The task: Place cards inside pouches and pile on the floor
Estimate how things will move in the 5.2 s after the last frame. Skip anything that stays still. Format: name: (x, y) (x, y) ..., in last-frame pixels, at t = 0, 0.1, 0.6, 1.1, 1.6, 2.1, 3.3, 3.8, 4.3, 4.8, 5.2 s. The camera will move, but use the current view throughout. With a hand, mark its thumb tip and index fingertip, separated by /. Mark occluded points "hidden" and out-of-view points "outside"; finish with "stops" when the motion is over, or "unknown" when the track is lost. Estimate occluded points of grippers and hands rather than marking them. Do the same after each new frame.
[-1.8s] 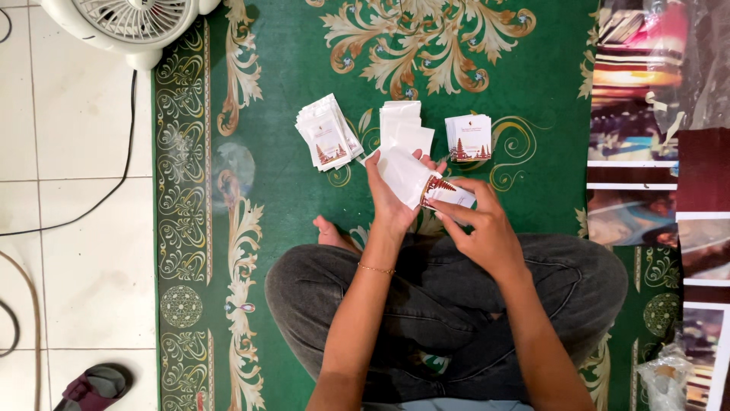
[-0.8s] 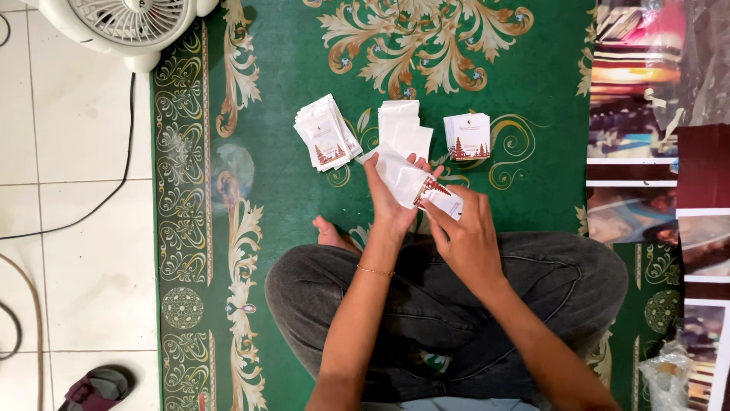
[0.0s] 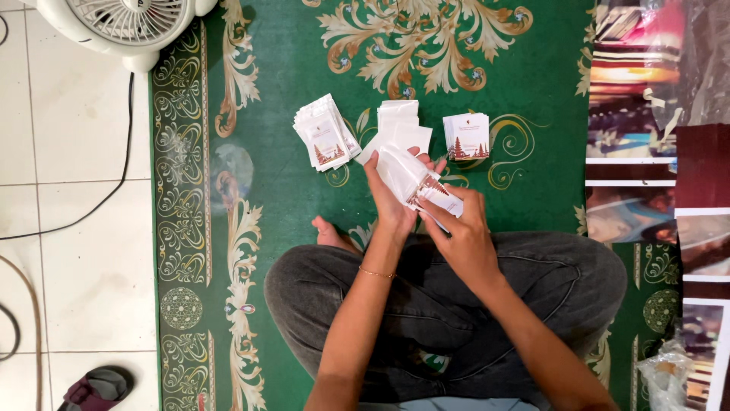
printed card with red temple design: (437, 198) (435, 197) (447, 198) (441, 195) (439, 194) (438, 192) (466, 177) (468, 175) (463, 176) (457, 168) (462, 161)
white clear-front pouch: (400, 174) (399, 173) (403, 170) (401, 170) (406, 171) (409, 169) (452, 160) (465, 171) (461, 176) (455, 168) (462, 161)
left hand: (374, 151)/(416, 147) (373, 151)/(416, 147) (379, 149)/(426, 150) (377, 149)/(426, 147) (385, 151)/(431, 150) (388, 152)/(437, 146) (435, 170)/(431, 166) (456, 174)/(452, 166) (431, 167)/(430, 162) (429, 163)/(427, 156) (438, 177)/(430, 172)
right hand: (426, 214)/(422, 201) (426, 214)/(422, 201) (431, 208)/(428, 196) (427, 209)/(419, 201) (426, 209)/(417, 197) (441, 194)/(447, 192) (465, 185)/(472, 171) (459, 181)/(473, 168) (458, 188)/(469, 176) (473, 182)/(475, 170) (490, 163)/(491, 157)

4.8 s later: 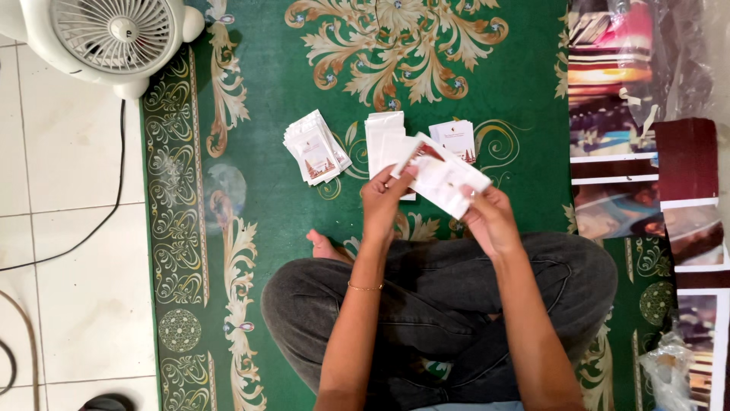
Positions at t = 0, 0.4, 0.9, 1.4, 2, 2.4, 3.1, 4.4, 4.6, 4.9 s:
printed card with red temple design: (443, 176) (447, 169) (378, 158) (309, 154) stops
white clear-front pouch: (440, 176) (447, 169) (378, 157) (308, 152) stops
white clear-front pouch: (394, 152) (394, 152) (394, 152) (394, 152) (394, 152) (392, 169) (389, 173) (422, 202) (419, 194) (411, 189)
left hand: (416, 172)/(413, 165) (425, 185)/(418, 181) (412, 207)/(403, 198) (388, 205)/(397, 205) (385, 207)/(387, 203) (382, 207)/(383, 201) (387, 197)/(392, 189) (417, 212)/(411, 196) (413, 213)/(400, 193) (416, 214)/(399, 196)
right hand: (459, 188)/(461, 176) (474, 169)/(475, 163) (396, 165)/(400, 163) (327, 156)/(328, 150) (387, 189)/(387, 171) (395, 197)/(393, 188) (406, 197)/(400, 193) (422, 204)/(425, 201) (420, 207)/(425, 200) (422, 206)/(429, 204)

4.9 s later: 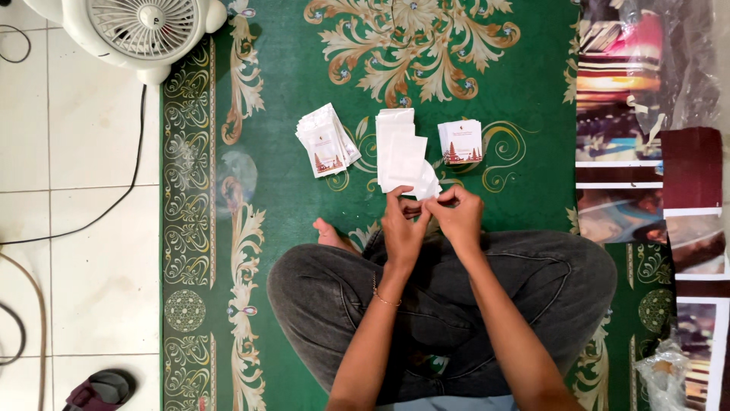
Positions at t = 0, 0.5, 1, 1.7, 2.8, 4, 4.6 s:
white clear-front pouch: (422, 182) (415, 178) (426, 182) (405, 187) (392, 178) (400, 181) (400, 181)
left hand: (427, 205)/(411, 186) (418, 201)/(401, 185) (402, 185)/(414, 192) (373, 168)/(410, 154) (381, 157)/(411, 158) stops
right hand: (432, 199)/(438, 198) (431, 200)/(424, 193) (438, 196)/(445, 185) (417, 210)/(419, 194) (439, 198)/(437, 191) (482, 141)/(487, 137) (483, 142)/(489, 143)

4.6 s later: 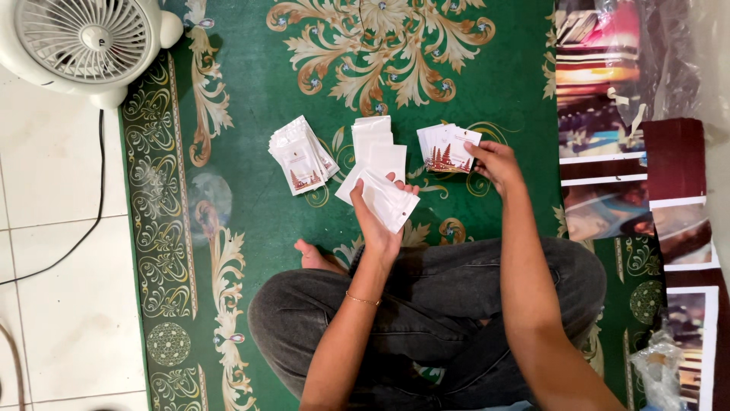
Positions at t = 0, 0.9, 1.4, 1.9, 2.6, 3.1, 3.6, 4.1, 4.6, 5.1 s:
printed card with red temple design: (456, 151) (457, 188) (438, 195) (442, 192) (418, 229) (422, 220) (421, 221) (416, 223) stops
left hand: (360, 177)/(392, 173) (378, 180)/(415, 174) (388, 180)/(412, 176) (372, 177)/(404, 170) (350, 176)/(388, 171) (354, 175)/(395, 170) (360, 177)/(396, 176) stops
right hand: (465, 146)/(471, 146) (444, 205)/(470, 169) (424, 213)/(447, 180) (432, 211)/(442, 189) (416, 247)/(407, 233) (419, 240)/(408, 233) (419, 239)/(409, 232) (409, 239)/(400, 227) stops

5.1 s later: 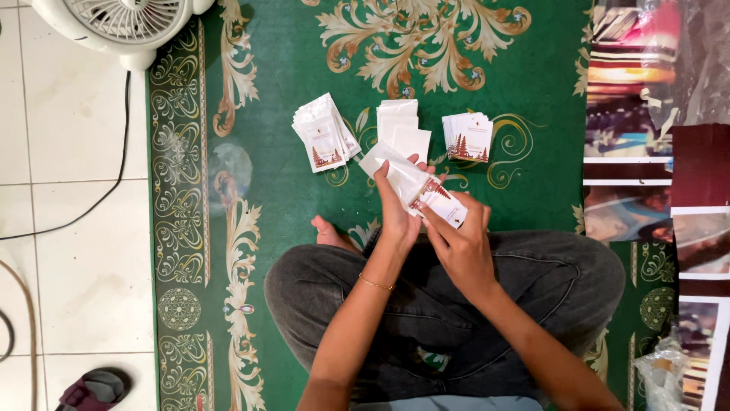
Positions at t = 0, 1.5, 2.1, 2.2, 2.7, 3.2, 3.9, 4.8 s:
white clear-front pouch: (399, 175) (412, 176) (412, 176) (413, 176) (424, 172) (463, 152) (465, 154) (458, 160)
printed card with red temple design: (439, 203) (455, 213) (459, 210) (460, 208) (464, 209) (497, 201) (497, 203) (508, 197)
left hand: (385, 162)/(416, 157) (388, 167)/(444, 156) (372, 174)/(443, 154) (373, 175)/(444, 153) (377, 173)/(454, 151) (455, 193)/(454, 193) (452, 195)/(453, 194) (461, 199)/(459, 200)
right hand: (429, 220)/(423, 206) (451, 204)/(462, 199) (438, 209)/(465, 193) (438, 208)/(466, 199) (435, 210)/(457, 202) (467, 193)/(490, 186) (470, 189)/(493, 184) (470, 188)/(496, 185)

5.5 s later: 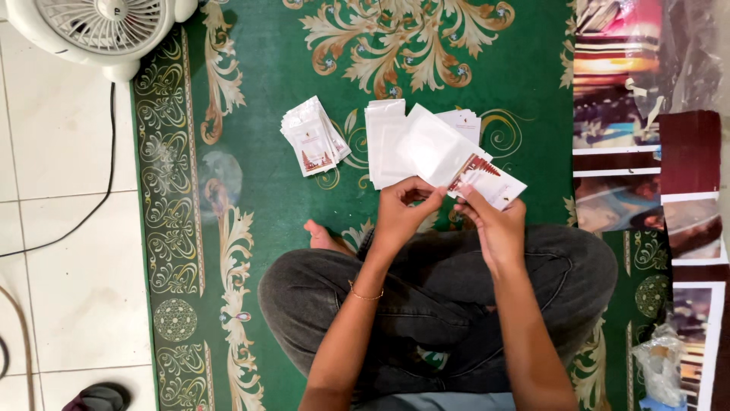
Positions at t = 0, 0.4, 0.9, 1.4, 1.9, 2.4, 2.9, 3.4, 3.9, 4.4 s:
white clear-front pouch: (439, 150) (441, 150) (431, 150) (385, 169) (373, 178) (376, 182) (378, 184) (381, 187) (388, 184) (396, 167)
printed card with red temple design: (488, 185) (493, 185) (472, 185) (431, 204) (419, 209) (421, 208) (420, 206) (419, 206) (418, 205) (422, 200)
left hand: (449, 194)/(440, 192) (451, 193)/(446, 193) (441, 193)/(433, 191) (364, 173)/(415, 150) (337, 187)/(399, 166) (340, 190)/(402, 167) (344, 182)/(400, 167) (348, 183)/(400, 168) (350, 178)/(406, 163) (359, 174)/(433, 158)
right hand: (464, 186)/(476, 181) (468, 187)/(475, 188) (456, 204)/(480, 180) (420, 224)/(424, 203) (406, 226)/(404, 216) (411, 225)/(406, 215) (411, 224)/(400, 215) (412, 223)/(400, 214) (404, 228)/(410, 208) (433, 213)/(437, 213)

